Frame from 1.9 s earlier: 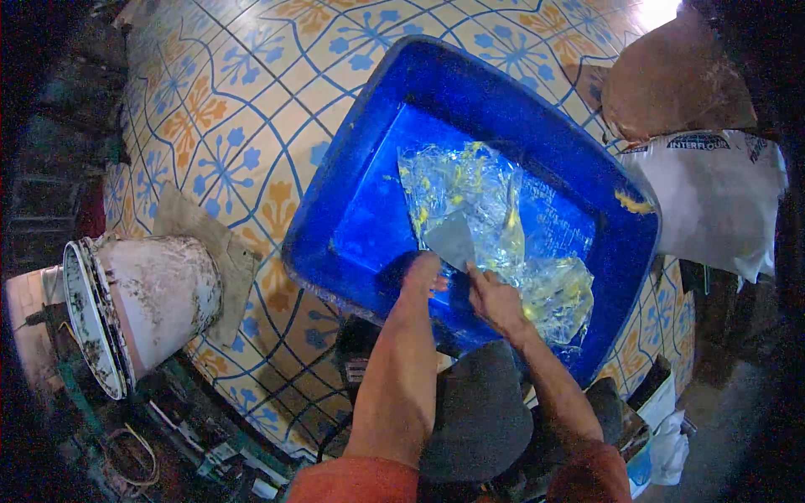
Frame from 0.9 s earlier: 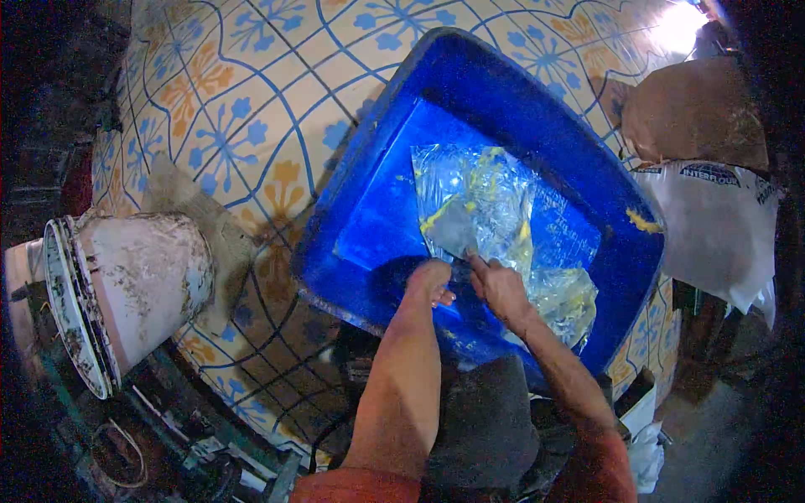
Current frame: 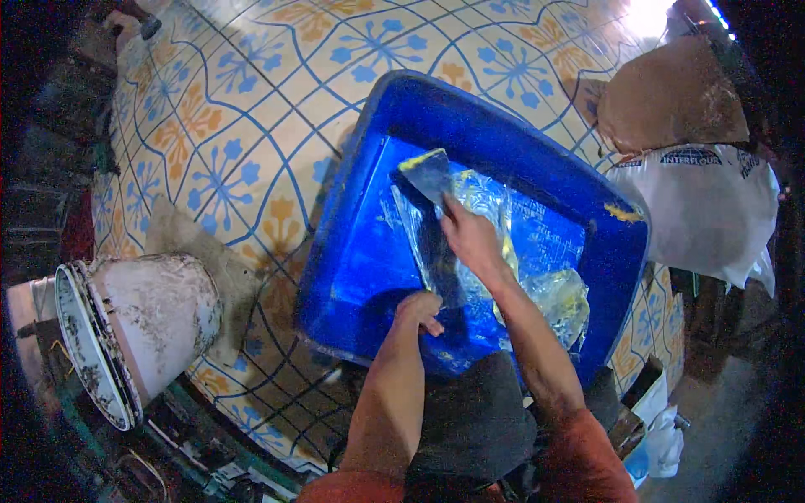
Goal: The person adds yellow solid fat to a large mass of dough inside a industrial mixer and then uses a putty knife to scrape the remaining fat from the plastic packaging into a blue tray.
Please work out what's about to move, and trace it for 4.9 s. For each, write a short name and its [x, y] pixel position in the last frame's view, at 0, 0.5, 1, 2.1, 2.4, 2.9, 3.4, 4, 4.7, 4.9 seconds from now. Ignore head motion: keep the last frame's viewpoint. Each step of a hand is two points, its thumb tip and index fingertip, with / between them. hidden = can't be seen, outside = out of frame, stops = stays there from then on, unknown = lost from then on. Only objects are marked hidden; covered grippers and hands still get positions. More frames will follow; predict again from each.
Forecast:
metal putty knife: [433, 181] [442, 244] [455, 270] [508, 239] [615, 246] [602, 214] [410, 192] [498, 231] [525, 214] [506, 199]
clear greasy plastic wrapper: [453, 233] [447, 234] [452, 241] [446, 249] [446, 240] [430, 236] [445, 233] [448, 233] [456, 248] [443, 254]
left hand: [432, 309]/[432, 320] [437, 312]/[435, 322] [431, 322]/[425, 331] [434, 335]/[427, 341] [436, 326]/[405, 328] [433, 304]/[417, 322] [442, 326]/[427, 334] [416, 229]/[387, 200] [398, 198]/[384, 199] [401, 214]/[382, 227]
right hand: [446, 229]/[447, 205] [458, 289]/[456, 259] [473, 310]/[476, 284] [518, 292]/[525, 259] [637, 275]/[634, 267] [613, 254]/[614, 236] [426, 231]/[428, 204] [477, 273]/[498, 267] [521, 267]/[530, 261] [518, 253]/[528, 243]

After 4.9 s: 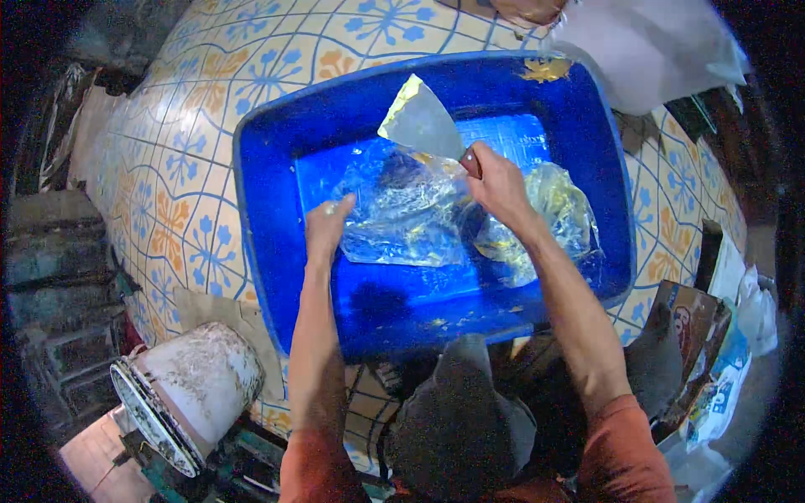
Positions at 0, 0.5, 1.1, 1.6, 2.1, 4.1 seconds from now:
metal putty knife: [428, 128] [423, 178] [412, 200] [370, 177] [393, 157] [410, 164]
clear greasy plastic wrapper: [402, 211] [367, 209] [373, 209] [377, 211] [408, 222] [362, 209]
left hand: [352, 196]/[345, 215] [332, 231]/[354, 246] [405, 268]/[414, 274] [426, 277]/[424, 280] [432, 296]/[431, 302] [411, 262]/[409, 277]
right hand: [473, 172]/[478, 158] [440, 212]/[457, 200] [444, 232]/[450, 196] [402, 197]/[392, 177] [416, 180]/[413, 163] [415, 200]/[434, 182]

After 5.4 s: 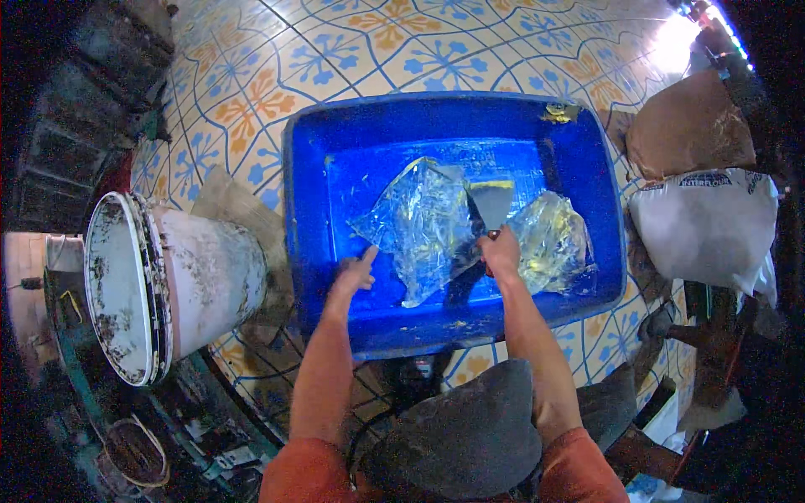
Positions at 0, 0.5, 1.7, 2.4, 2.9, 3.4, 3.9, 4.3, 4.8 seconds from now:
metal putty knife: [492, 207] [473, 200] [467, 184] [480, 156] [414, 226] [409, 175] [378, 179] [357, 199] [477, 207]
clear greasy plastic wrapper: [418, 229] [414, 228] [417, 237] [434, 235] [406, 219] [399, 231] [423, 222] [421, 223] [415, 231]
left hand: [377, 249]/[369, 267] [430, 288]/[428, 295] [442, 310]/[418, 316] [378, 238]/[371, 249] [414, 273]/[413, 286] [420, 288]/[423, 302] [421, 298]/[427, 308] [429, 302]/[430, 317] [387, 240]/[391, 261]
right hand: [481, 237]/[492, 233] [473, 241]/[495, 207] [468, 216]/[480, 201] [494, 204]/[502, 188] [442, 261]/[443, 223] [436, 205]/[428, 181] [401, 216]/[385, 192] [391, 229]/[371, 204] [478, 242]/[493, 226]

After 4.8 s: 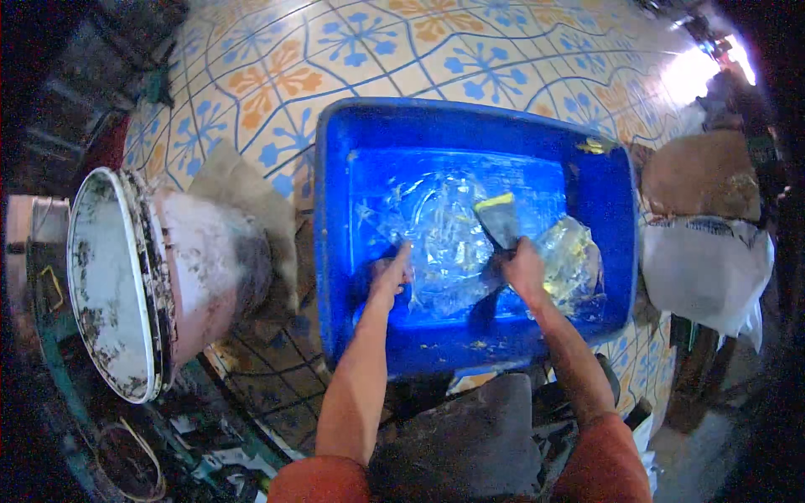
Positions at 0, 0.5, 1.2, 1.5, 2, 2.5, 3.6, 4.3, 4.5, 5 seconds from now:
metal putty knife: [501, 223] [472, 159] [452, 257] [447, 249] [426, 219] [467, 238] [406, 202] [507, 224] [494, 189] [464, 220]
clear greasy plastic wrapper: [438, 239] [430, 231] [447, 219] [449, 219] [447, 220] [440, 223] [442, 243] [439, 246] [430, 246] [415, 235]
left hand: [410, 246]/[409, 266] [404, 280]/[407, 283] [413, 279]/[397, 281] [422, 267]/[417, 278] [435, 290]/[437, 299] [422, 286]/[423, 302] [428, 323]/[424, 333] [430, 253]/[419, 262] [392, 234]/[398, 238] [388, 263]/[396, 259]
right hand: [498, 257]/[514, 243] [499, 199]/[508, 183] [474, 292]/[474, 259] [466, 288]/[468, 258] [445, 266]/[440, 228] [492, 271]/[480, 243] [435, 240]/[417, 211] [502, 257]/[517, 251] [495, 232]/[507, 224] [451, 258]/[471, 249]

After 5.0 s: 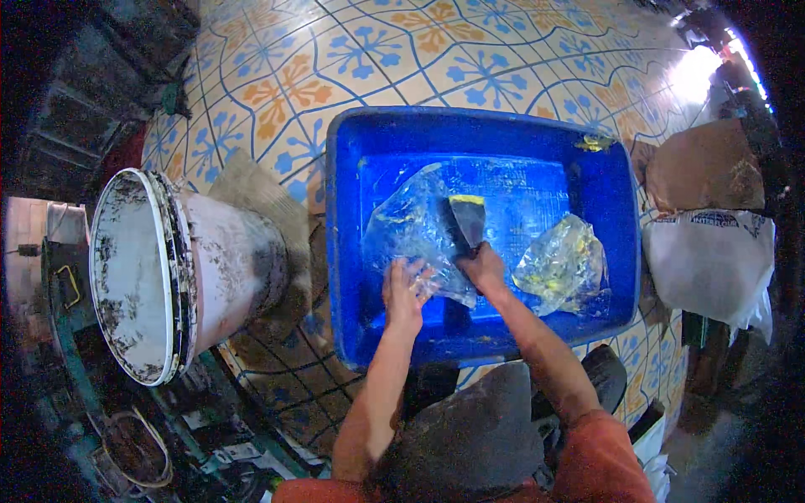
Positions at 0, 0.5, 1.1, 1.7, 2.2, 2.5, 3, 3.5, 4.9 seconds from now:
metal putty knife: [469, 223] [541, 175] [454, 190] [441, 189] [434, 181] [443, 266] [492, 210] [615, 121] [699, 216]
clear greasy plastic wrapper: [421, 236] [447, 235] [451, 232] [450, 244] [456, 261] [465, 261] [449, 260] [440, 254] [543, 179]
plastic wrapper smeared with yellow fat: [562, 264] [562, 264] [562, 264] [562, 264] [562, 264] [562, 264] [562, 264] [562, 264] [647, 259]
left hand: [396, 262]/[404, 260] [433, 274]/[430, 277] [449, 288]/[454, 295] [445, 302]/[451, 312] [437, 330]/[435, 335] [436, 337]/[432, 342] [424, 330]/[422, 334] [404, 317]/[404, 317] [569, 217]/[555, 197]
right hand: [457, 258]/[476, 250] [532, 208]/[551, 204] [470, 232]/[462, 204] [457, 230]/[447, 199] [449, 221]/[437, 189] [456, 290]/[434, 265] [518, 231]/[517, 199] [619, 104]/[619, 101] [679, 260]/[683, 252]

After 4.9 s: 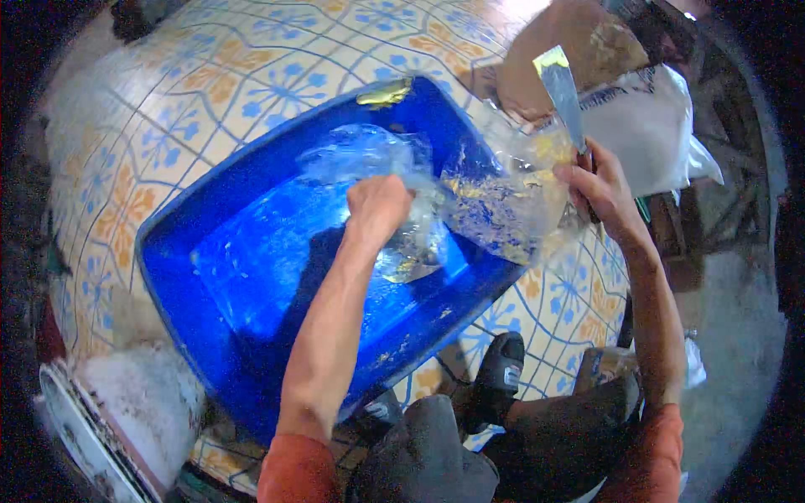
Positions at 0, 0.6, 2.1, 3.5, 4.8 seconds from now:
metal putty knife: [563, 103] [255, 128] [277, 293] [255, 306] [256, 325]
clear greasy plastic wrapper: [367, 163] [360, 200] stops
plastic wrapper smeared with yellow fat: [509, 195] [341, 225] [312, 255] [297, 262] [314, 270]
left hand: [411, 188]/[389, 175] [313, 248]/[311, 251] [357, 326]/[364, 333] [318, 314]/[320, 320] [365, 334]/[364, 333]
right hand: [560, 169]/[563, 155] [322, 160]/[324, 134] [325, 300]/[292, 294] [285, 308]/[270, 295] [304, 320]/[282, 327]

